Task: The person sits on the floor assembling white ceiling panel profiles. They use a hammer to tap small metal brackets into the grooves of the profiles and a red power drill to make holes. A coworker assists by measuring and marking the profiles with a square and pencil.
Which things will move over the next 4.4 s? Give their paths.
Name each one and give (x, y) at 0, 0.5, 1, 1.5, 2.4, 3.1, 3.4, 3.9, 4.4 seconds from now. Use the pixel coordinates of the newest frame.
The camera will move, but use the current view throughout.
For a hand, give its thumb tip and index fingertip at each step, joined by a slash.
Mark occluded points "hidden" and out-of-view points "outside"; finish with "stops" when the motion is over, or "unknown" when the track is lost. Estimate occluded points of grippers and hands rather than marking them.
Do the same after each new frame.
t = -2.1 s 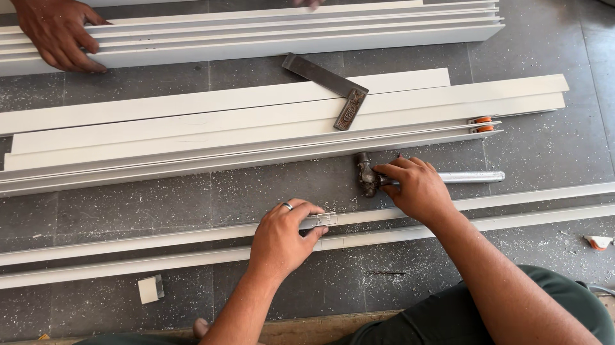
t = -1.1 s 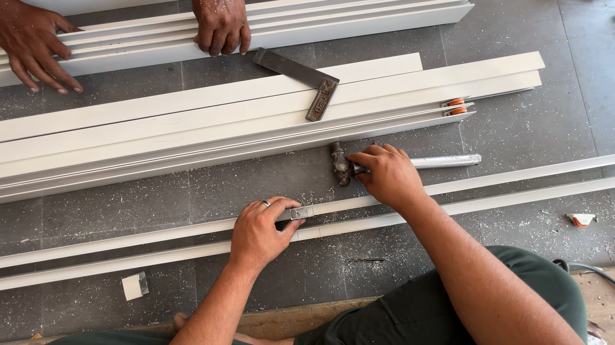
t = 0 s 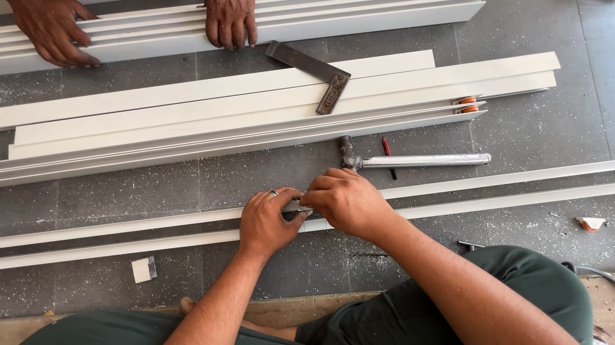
ball-peen hammer with silver handle: (406, 161) (406, 161) (409, 157) (400, 160) (398, 197) (377, 193) (382, 196) (376, 210) (344, 201)
right hand: (313, 209)/(303, 202) (328, 177)/(322, 172) (386, 169)/(382, 146) (369, 167)/(373, 148) (338, 210)/(345, 185) (344, 207)/(354, 169) (341, 201)/(361, 185) (332, 214)/(343, 193) (321, 210)/(330, 198)

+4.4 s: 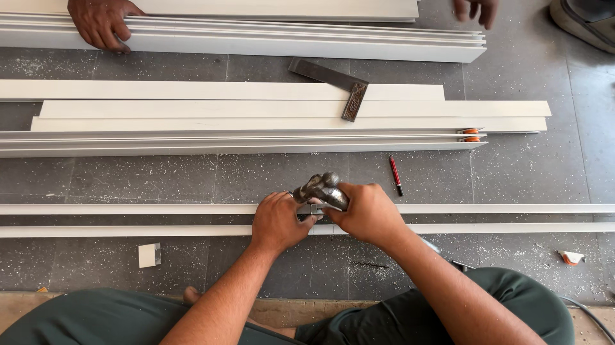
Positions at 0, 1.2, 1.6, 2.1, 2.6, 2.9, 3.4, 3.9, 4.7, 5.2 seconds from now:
ball-peen hammer with silver handle: (351, 206) (345, 205) (387, 167) (395, 166) (380, 175) (379, 175) (355, 192) (354, 192) (361, 188) (396, 213)
small dark nail: hidden hidden (350, 170) (362, 170) (350, 182) (349, 182) (330, 202) (329, 203) (322, 203) (322, 203)
left hand: (314, 219)/(305, 205) (317, 217)/(310, 201) (318, 214)/(316, 200) stops
right hand: (328, 213)/(337, 203) (325, 209)/(332, 204) (357, 175)/(362, 174) (370, 173)/(375, 173) (358, 185)/(362, 183) (356, 187)/(362, 186) (339, 205)/(345, 201) (339, 205)/(344, 200) (337, 198)/(348, 197) (365, 213)/(373, 195)

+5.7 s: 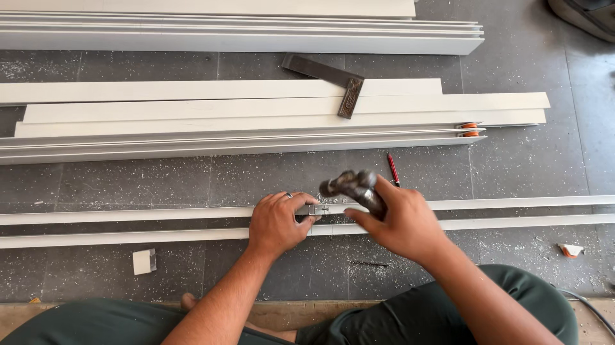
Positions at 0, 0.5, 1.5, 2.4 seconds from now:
ball-peen hammer with silver handle: (379, 207) (358, 199) (412, 171) (390, 193)
small metal bracket: (314, 209) (317, 208) (324, 227) (322, 233)
small dark nail: (324, 210) (342, 196) (380, 168) (364, 196)
left hand: (316, 218)/(314, 204) (319, 220)/(315, 205) (324, 238)/(320, 220) (325, 242)/(320, 225)
right hand: (351, 213)/(368, 202) (343, 203)/(356, 207) (388, 172)/(393, 168) (370, 197)/(388, 199)

